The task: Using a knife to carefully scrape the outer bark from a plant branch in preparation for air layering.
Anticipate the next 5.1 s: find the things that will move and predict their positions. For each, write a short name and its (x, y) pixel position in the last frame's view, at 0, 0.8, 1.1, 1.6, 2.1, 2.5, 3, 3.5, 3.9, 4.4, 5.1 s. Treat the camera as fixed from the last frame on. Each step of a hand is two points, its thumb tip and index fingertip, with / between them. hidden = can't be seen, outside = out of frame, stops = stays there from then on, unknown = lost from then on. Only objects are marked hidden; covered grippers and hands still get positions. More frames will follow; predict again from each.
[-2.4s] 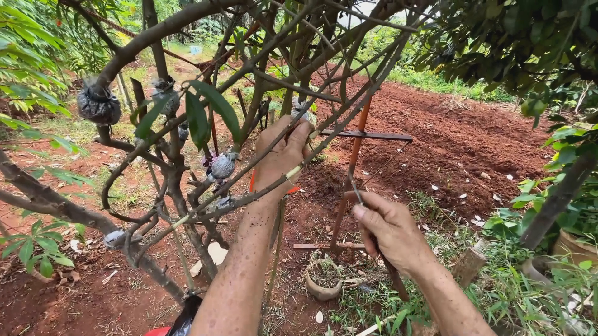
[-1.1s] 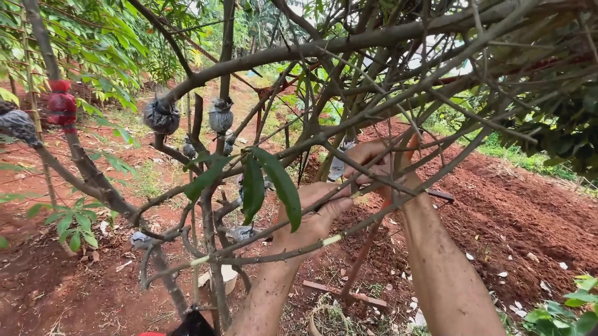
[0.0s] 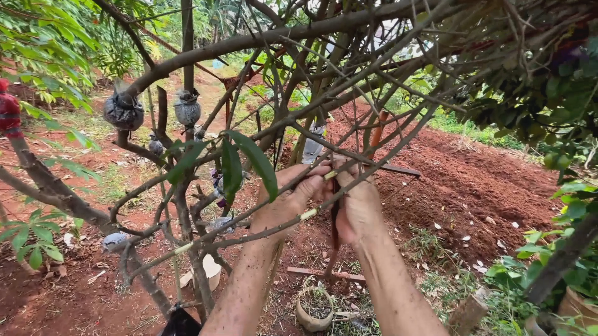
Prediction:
wooden-handled knife: (335, 210) (344, 253) (349, 255) (342, 256) (342, 256) (364, 201) (335, 174) (335, 170) (344, 172) (339, 171) (358, 257)
left hand: (320, 174)/(327, 169) (314, 174)/(325, 173) (315, 178)/(328, 172) (322, 180)/(328, 173) (325, 180)/(329, 172) (327, 182)/(328, 170) (324, 186)/(318, 173) (326, 183)/(314, 158) (331, 184)/(327, 162) (325, 186)/(328, 163) (320, 177)/(328, 171)
right hand: (339, 160)/(332, 168) (327, 203)/(321, 211) (328, 202)/(322, 211) (330, 204)/(323, 213) (331, 205)/(322, 215) (369, 197)/(351, 197) (320, 159)/(318, 151) (322, 162)/(319, 159) (323, 170)/(319, 166) (335, 162)/(337, 165) (362, 214)/(351, 221)

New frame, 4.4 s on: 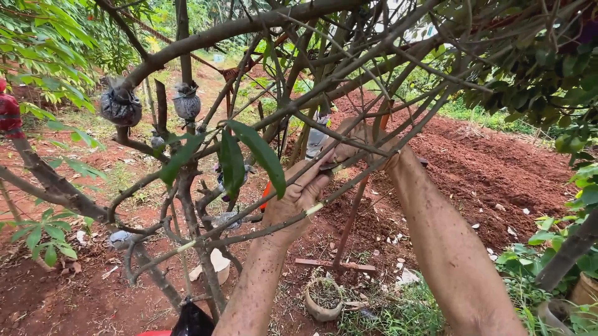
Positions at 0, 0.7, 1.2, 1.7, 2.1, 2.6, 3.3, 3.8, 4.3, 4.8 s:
wooden-handled knife: (342, 161) (364, 249) (322, 248) (320, 261) (301, 259) (318, 268) (377, 267) (358, 165) (342, 146) (339, 150)
left hand: (327, 177)/(330, 153) (321, 167)/(330, 161) (317, 167)/(327, 170) (310, 165)/(318, 179) (320, 176)/(319, 200) (329, 174)/(332, 186) (336, 157)/(339, 150) (324, 155)/(331, 160) (324, 174)/(327, 165) (330, 173)/(329, 168)
right hand: (338, 152)/(340, 155) (367, 205)/(355, 212) (318, 206)/(319, 200) (320, 195)/(314, 193) (317, 193)/(310, 195) (329, 199)/(316, 211) (371, 225)/(362, 206) (347, 145)/(347, 132) (329, 151)/(325, 144) (331, 159)/(320, 156)

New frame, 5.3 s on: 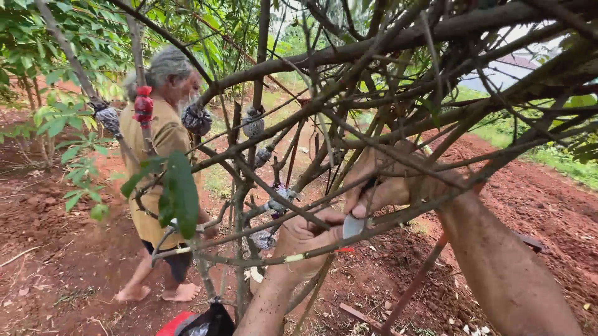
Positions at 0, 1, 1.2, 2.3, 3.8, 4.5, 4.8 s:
wooden-handled knife: (364, 203) (385, 208) (377, 221) (361, 281) (364, 273) (363, 265) (366, 264)
left hand: (351, 229)/(352, 224) (348, 221)/(350, 207) (344, 219)/(345, 210) (337, 215)/(344, 209) (330, 212)/(339, 205) (331, 216)/(342, 212) (331, 220)/(343, 212)
right hand: (356, 215)/(344, 210) (363, 200)/(359, 192) (374, 201)/(370, 190) (364, 224)/(372, 224) (351, 247)/(364, 235) stops

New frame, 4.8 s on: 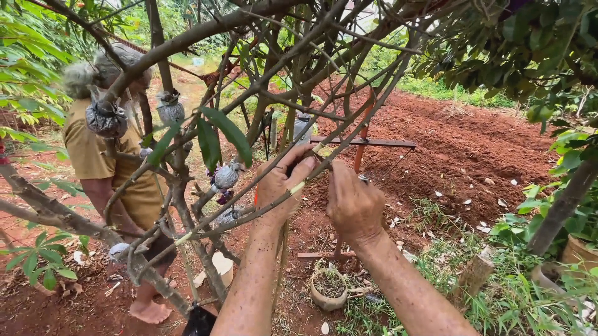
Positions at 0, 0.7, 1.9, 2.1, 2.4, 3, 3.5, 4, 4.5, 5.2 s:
wooden-handled knife: (344, 182) (360, 204) (356, 139) (358, 141) (353, 153) (368, 168) (375, 170) (376, 164) (380, 173) (384, 181)
left hand: (311, 158)/(316, 149) (314, 134)/(316, 133) (326, 151)/(320, 144) (322, 151)/(321, 145) (311, 157)/(310, 147) (309, 156)/(305, 149) (316, 162)/(309, 159) (317, 161)/(305, 153) (337, 146)/(327, 141) (343, 144)/(330, 142)
right hand: (331, 176)/(333, 162) (357, 186)/(347, 177) (339, 132)/(330, 134) (347, 129)/(334, 130) (343, 138)/(329, 134) (360, 142)/(338, 130) (366, 140)/(348, 142) (368, 141)/(357, 139) (369, 142)/(355, 146) (370, 150)/(356, 155)

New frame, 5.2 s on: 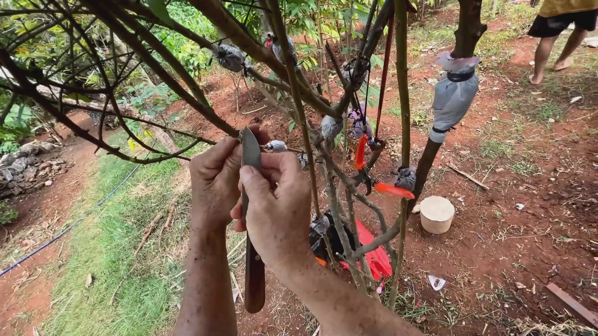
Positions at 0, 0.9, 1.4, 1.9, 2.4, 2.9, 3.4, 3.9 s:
wooden-handled knife: (252, 220) (297, 157) (324, 159) (323, 156) (312, 159) (312, 163) (335, 128) (320, 132)
left hand: (250, 142)/(262, 132) (242, 145)/(248, 130) (252, 137)/(250, 122) (235, 136)/(248, 124) (242, 139)/(250, 124) (244, 140)/(253, 127) (244, 144)/(245, 126) (246, 143)/(247, 128)
right hand: (246, 168)/(249, 164) (260, 140)/(244, 128) (282, 145)/(274, 129) (280, 150)/(286, 155) (262, 144)/(279, 169) (263, 146)/(277, 169) (276, 123)/(280, 99) (259, 128)/(258, 110)

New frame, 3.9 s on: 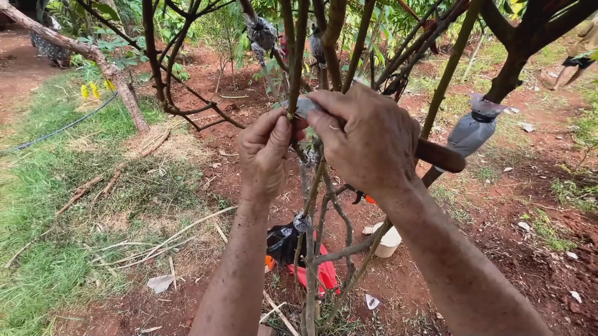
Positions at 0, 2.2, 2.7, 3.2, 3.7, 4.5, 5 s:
wooden-handled knife: (374, 133) hidden hidden hidden hidden (311, 175) (320, 189)
left hand: (288, 124)/(292, 108) (301, 123)/(295, 93) (276, 169)/(280, 161) (280, 164)/(283, 152) (290, 104)/(301, 90) (272, 109)/(292, 106) (272, 111)/(291, 106)

